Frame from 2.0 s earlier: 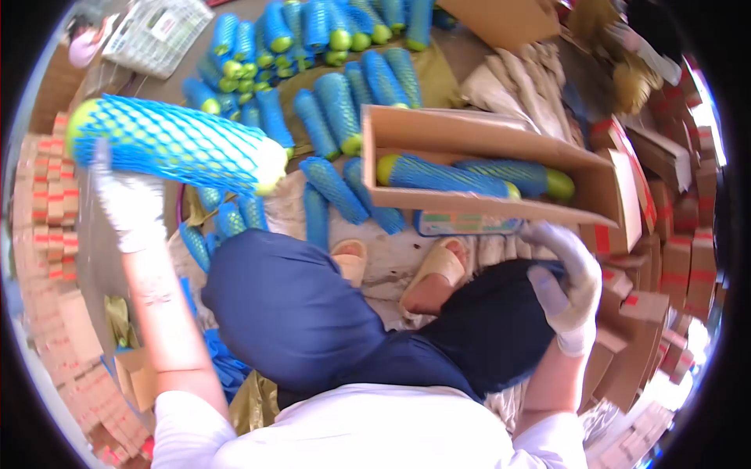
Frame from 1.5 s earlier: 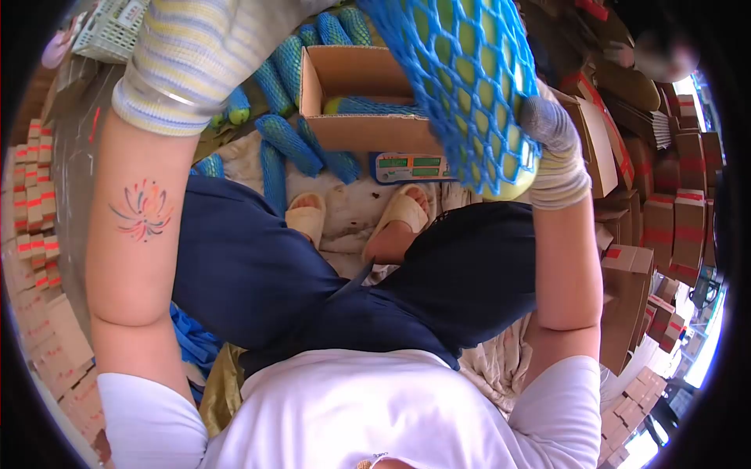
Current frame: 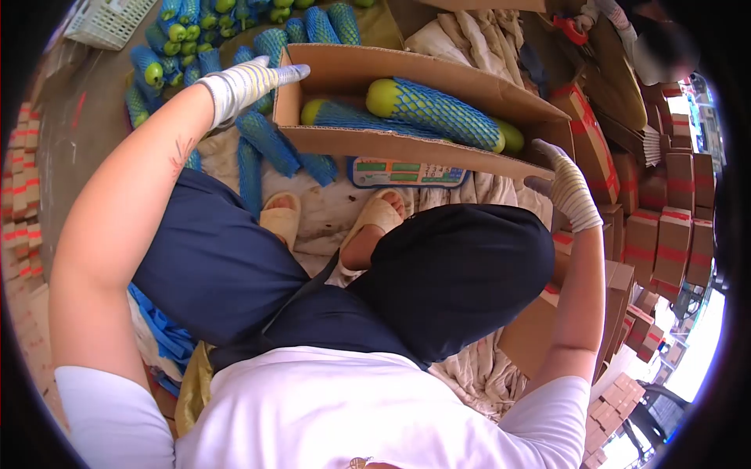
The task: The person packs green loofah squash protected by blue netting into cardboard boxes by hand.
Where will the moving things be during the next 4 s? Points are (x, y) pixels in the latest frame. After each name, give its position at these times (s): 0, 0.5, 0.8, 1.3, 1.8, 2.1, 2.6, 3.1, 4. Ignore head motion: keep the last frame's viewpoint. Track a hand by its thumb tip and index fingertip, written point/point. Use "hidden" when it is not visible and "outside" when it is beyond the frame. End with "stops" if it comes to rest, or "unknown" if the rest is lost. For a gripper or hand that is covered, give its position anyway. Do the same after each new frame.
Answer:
long cardboard box: (417, 111) (452, 107) (572, 159) (551, 211) (542, 35) stops
cardboard box with red tape: outside outside outside outside outside outside (417, 45) (432, 82) (432, 82)
green squash in blue netting: (434, 114) (479, 110) (592, 160) hidden hidden hidden hidden hidden hidden
slim squash in blue netting: (249, 176) (249, 176) (249, 176) (249, 176) (249, 176) (250, 172) (219, 183) (176, 214) (236, 148)
left hand: (308, 72)/(266, 61) (331, 42)/(324, 48) (608, 65)/(602, 55) (174, 97)/(175, 86) (248, 174)/(229, 154) (261, 172)/(237, 157) (223, 185)/(196, 168) (171, 210)/(150, 204) (168, 202)/(170, 213)
right hand: (531, 182)/(536, 141) (543, 179)/(551, 177) (580, 243)/(584, 247) (552, 257)/(558, 253) (444, 71)/(436, 31) outside (451, 75)/(452, 66) (341, 227)/(290, 172) (183, 198)/(195, 185)

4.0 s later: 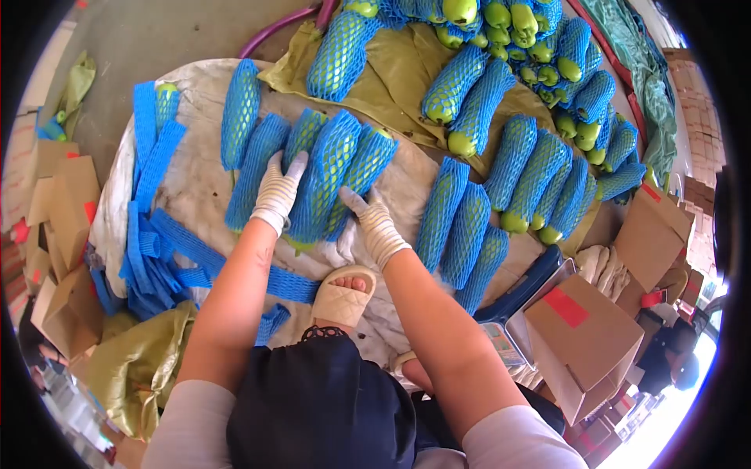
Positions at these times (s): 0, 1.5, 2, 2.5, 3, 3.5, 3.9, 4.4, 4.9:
green squash in blue netting: (300, 150) (595, 426) (626, 370) (638, 413) (597, 361) (597, 361) (597, 361) hidden hidden
pair of squash in blue netting: (340, 178) (611, 433) (569, 361) (578, 378) (578, 378) (578, 378) (578, 378) hidden hidden
green squash in blue netting: (483, 270) (483, 270) (483, 270) (483, 270) (483, 270) (483, 255) (559, 391) (598, 421) (598, 421)
green squash in blue netting: (466, 234) (466, 234) (466, 234) (466, 230) (465, 225) (467, 247) (410, 274) (542, 333) (614, 442)
left hand: (302, 155)/(280, 152) (612, 438)/(611, 405) (636, 414)/(620, 356) unknown
right hand: (340, 191)/(353, 176) (605, 456)/(610, 414) (572, 376)/(578, 332) (622, 441)/(634, 397) (611, 391)/(625, 374) (465, 287)/(497, 269) (569, 427)/(569, 380) (609, 403)/(627, 390) (616, 431)/(624, 421)

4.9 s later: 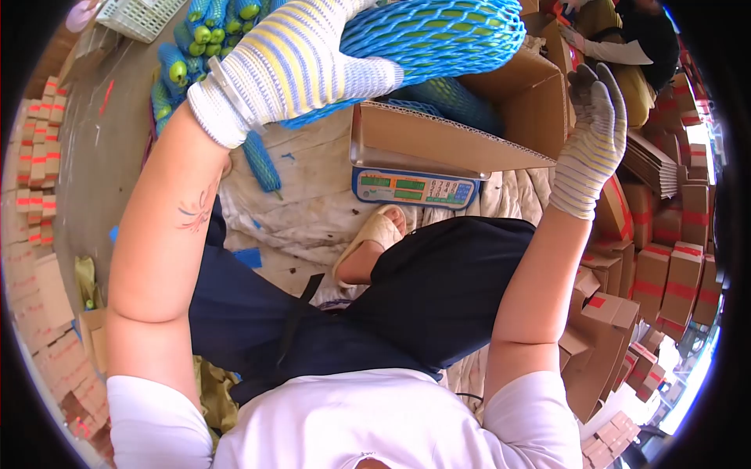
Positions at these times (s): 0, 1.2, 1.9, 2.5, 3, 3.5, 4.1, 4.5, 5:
cardboard box with red tape: (464, 117) (464, 117) (464, 117) (464, 117) (464, 117) (464, 117) (461, 92) (557, 187) (566, 275)
green squash in blue netting: (411, 47) (300, 174) stops
green squash in blue netting: (341, 53) (341, 53) (348, 42) outside (473, 112) (433, 104) (445, 85) (542, 192) (592, 281)
left hand: (411, 79)/outside (293, 74)/(281, 63) (368, 54)/(332, 47) outside (459, 107)/(483, 76) (240, 126)/(248, 93) (246, 138)/(254, 106) (246, 133)/(251, 108) (220, 166)/(221, 137)
right hand: (600, 91)/(599, 72) (540, 44)/(537, 35) (506, 33)/(523, 34) (568, 44)/(568, 31) (644, 100)/(641, 76) (585, 87)/(576, 62) (518, 147)/(529, 132) (618, 239)/(623, 239) (565, 283)/(569, 288)

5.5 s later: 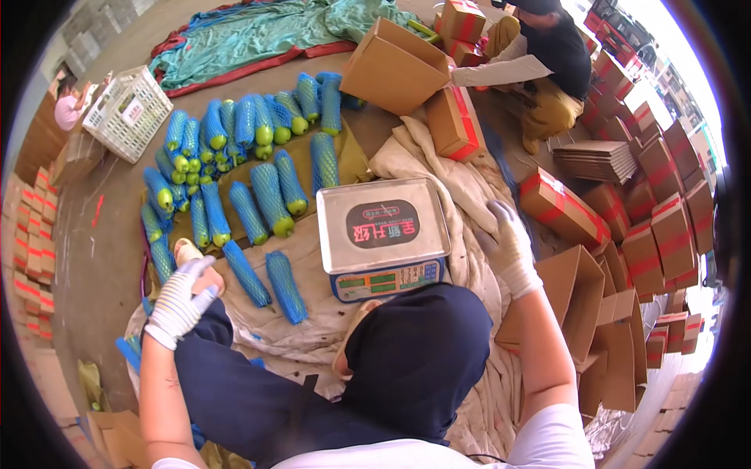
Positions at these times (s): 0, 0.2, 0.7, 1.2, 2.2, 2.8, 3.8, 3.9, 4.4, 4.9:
cardboard box with red tape: (395, 67) (395, 67) (388, 75) (370, 118) (387, 204) stops
thick squash in blue netting: (271, 199) (271, 199) (271, 199) (271, 199) (271, 199) (267, 196) (375, 165) (396, 184) (388, 239) (390, 238)
green squash in blue netting: (156, 319) (156, 319) (156, 319) (156, 319) (156, 319) (157, 318) (156, 342) (146, 338) (103, 318) (284, 200)
left hand: (214, 291)/(209, 260) (238, 291)/(236, 265) (229, 268)/(225, 249) (222, 292)/(219, 263) (170, 351)/(165, 342) (168, 322)/(160, 331) (136, 348)/(152, 340) (130, 349)/(146, 340) (94, 325)/(110, 315) (287, 193)/(318, 160)
right hand: (480, 234)/(491, 202) (426, 151)/(434, 123) (406, 64)/(415, 44) (389, 156)/(378, 147) (251, 287)/(245, 257) (273, 228)/(283, 198) (421, 197)/(421, 135) (441, 202)/(426, 158) (427, 241)/(407, 230) (313, 219)/(268, 174)

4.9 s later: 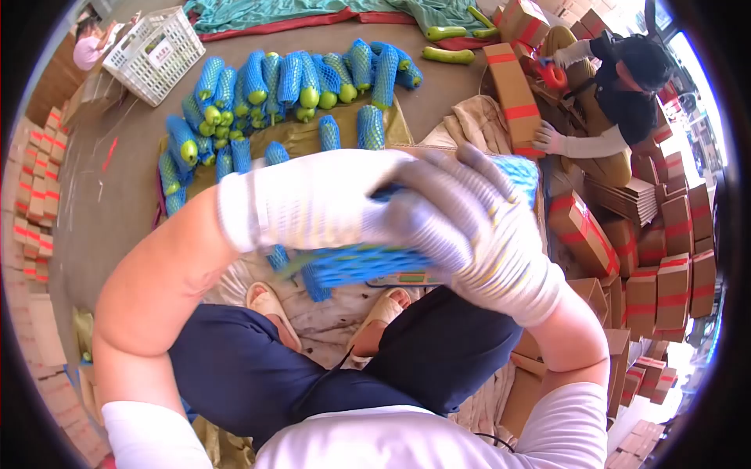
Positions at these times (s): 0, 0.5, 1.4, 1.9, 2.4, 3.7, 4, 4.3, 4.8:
slim squash in blue netting: (270, 242) (270, 242) (270, 242) (259, 230) (319, 134) hidden hidden hidden hidden
green squash in blue netting: (312, 261) (312, 261) (311, 257) (267, 240) (340, 239) (541, 139) (448, 183) (444, 196) (444, 196)
green squash in blue netting: (405, 229) (440, 205) hidden hidden hidden hidden hidden hidden hidden
green squash in blue netting: (188, 292) (188, 292) (218, 257) (240, 240) (225, 142) hidden hidden hidden hidden
left hand: (429, 235)/(442, 185) (178, 259)/(178, 252) (216, 264)/(223, 262) (240, 245)/(250, 238) (182, 208)/(217, 149) (268, 266)/(281, 189) (263, 260)/(262, 188) (259, 235)/(271, 186) (267, 229)/(269, 184)
right hand: (422, 248)/(398, 200) (453, 204)/(441, 179) (300, 268)/(321, 252) (259, 243)/(268, 231) (281, 308)/(269, 254) (509, 188)/(521, 138) (461, 219)/(455, 172) (470, 199)/(461, 157) (489, 259)/(482, 226)

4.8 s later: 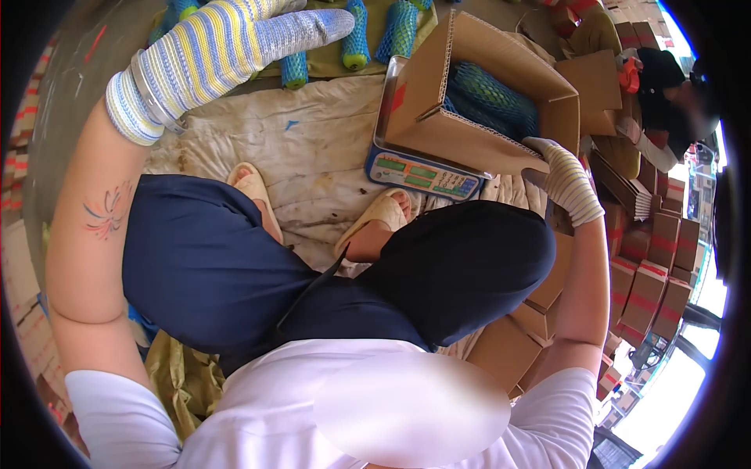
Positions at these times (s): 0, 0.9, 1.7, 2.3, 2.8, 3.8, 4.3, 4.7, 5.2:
cardboard box with red tape: (479, 100) (556, 137) (551, 211) stops
left hand: (349, 23)/outside (274, 27)/outside (255, 84)/(266, 42) (297, 120)/(312, 93) (342, 190)/(343, 177) (255, 191)/(256, 199) (251, 184)/(253, 176) (98, 41)/(122, 10) (117, 16)/(131, 8)
right hand: (528, 175)/(527, 140) (610, 183)/(614, 177) (554, 218)/(578, 208) (460, 331)/(459, 326) (386, 342)/(379, 345) (390, 230)/(380, 231) (395, 239)/(394, 222) (427, 257)/(433, 226) (389, 173)/(386, 170)

